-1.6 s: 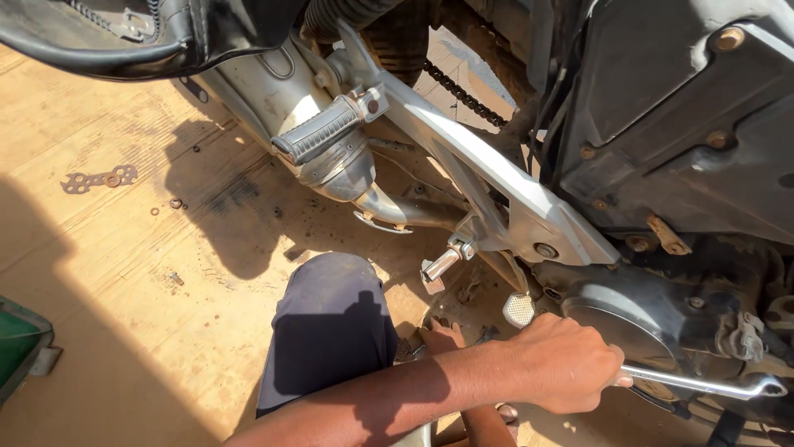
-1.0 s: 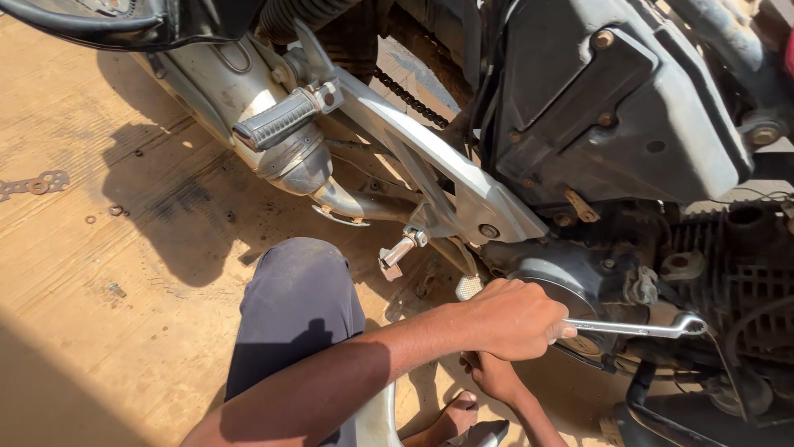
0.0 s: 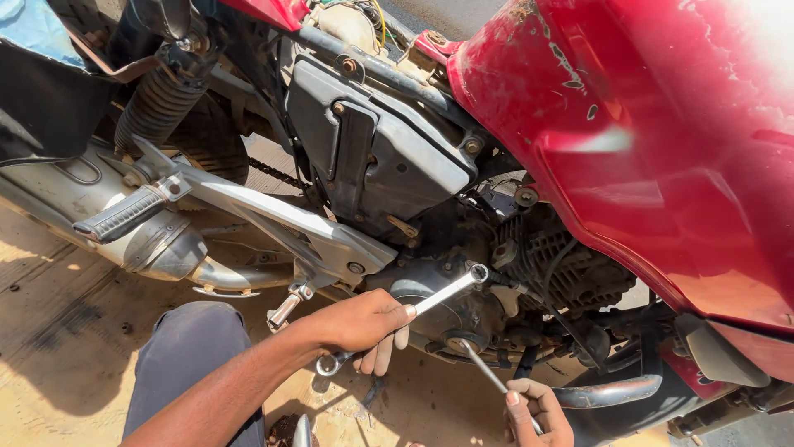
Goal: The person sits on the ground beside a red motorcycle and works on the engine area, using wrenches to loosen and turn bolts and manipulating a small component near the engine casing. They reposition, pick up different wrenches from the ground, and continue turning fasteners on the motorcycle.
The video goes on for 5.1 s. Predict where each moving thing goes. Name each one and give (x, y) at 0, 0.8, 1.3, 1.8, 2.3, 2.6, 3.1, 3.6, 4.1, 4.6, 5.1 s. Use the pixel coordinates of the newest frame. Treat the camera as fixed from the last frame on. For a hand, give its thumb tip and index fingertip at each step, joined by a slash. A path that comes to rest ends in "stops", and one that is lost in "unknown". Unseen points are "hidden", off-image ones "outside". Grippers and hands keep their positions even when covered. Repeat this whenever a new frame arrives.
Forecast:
long silver double-ended ring wrench: (411, 312) (400, 309) (401, 306) (404, 303) (418, 319) (434, 316) (448, 336) (399, 293) (401, 302) (408, 306) (407, 312)
small open-ended wrench: (501, 386) (571, 308) (489, 319) (488, 326) (487, 336) (491, 337) (497, 348) (520, 335) (480, 343) (506, 327) (485, 333)
left hand: (410, 307)/(396, 347) (402, 301)/(416, 318) (403, 298)/(416, 321) (406, 297)/(418, 319) (417, 313)/(427, 343) (428, 315)/(433, 360) (444, 341)/(434, 383) (396, 286)/(401, 327) (397, 294)/(396, 336) (403, 305)/(398, 345) (409, 322)/(396, 348)
right hand: (510, 394)/(514, 386) (556, 331)/(549, 323) (494, 334)/(494, 328) (498, 344)/(489, 347) (497, 357)/(491, 360) (499, 356)/(497, 359) (501, 359)/(496, 368) (521, 357)/(522, 351) (490, 359)/(490, 359) (509, 354)/(509, 352) (491, 356)/(482, 365)

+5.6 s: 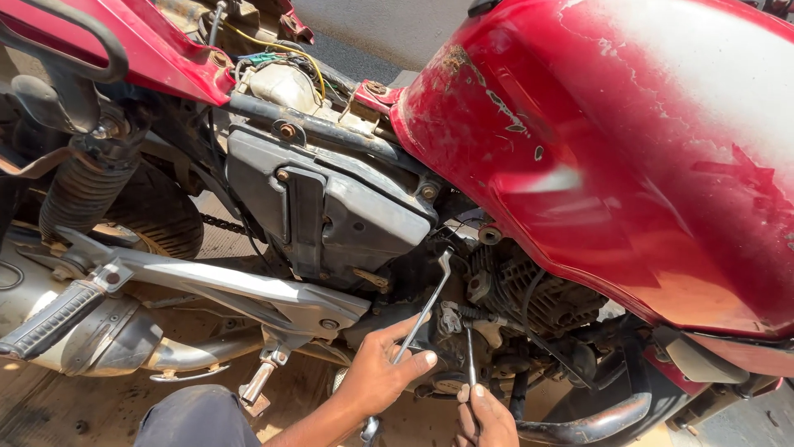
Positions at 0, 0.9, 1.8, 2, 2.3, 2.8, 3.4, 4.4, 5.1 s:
long silver double-ended ring wrench: (407, 343) (412, 327) (408, 324) (407, 325) (421, 324) (409, 318) (406, 325) (409, 312) (410, 312)
small open-ended wrench: (471, 370) (451, 358) (453, 378) (477, 374) (474, 367) (466, 335) (444, 354) (431, 352) (465, 345)
left hand: (431, 360)/(428, 315) (442, 333)/(434, 333) (433, 330)/(405, 353) (434, 326)/(416, 344) (442, 325)/(439, 331) (441, 322)/(425, 340) (431, 325)/(427, 344) (425, 309)/(435, 317) (438, 309)/(428, 329)
right hand: (479, 387)/(462, 397) (447, 368)/(436, 381) (464, 395)/(463, 427) (465, 398)/(460, 411) (462, 389)/(456, 386) (456, 350)/(450, 342) (451, 373)/(447, 355) (441, 378)/(439, 349) (481, 358)/(455, 354)

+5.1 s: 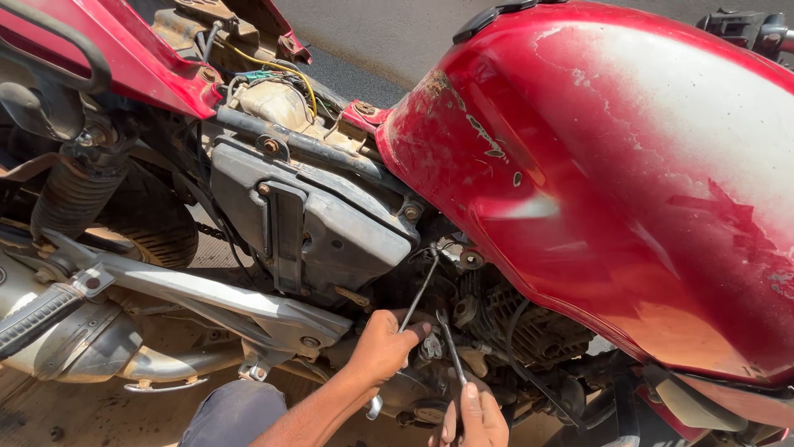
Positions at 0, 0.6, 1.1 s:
small open-ended wrench: (458, 365) (489, 373) (471, 366)
right hand: (473, 380)/(447, 374) (463, 377)/(456, 383) (440, 358)/(441, 356)

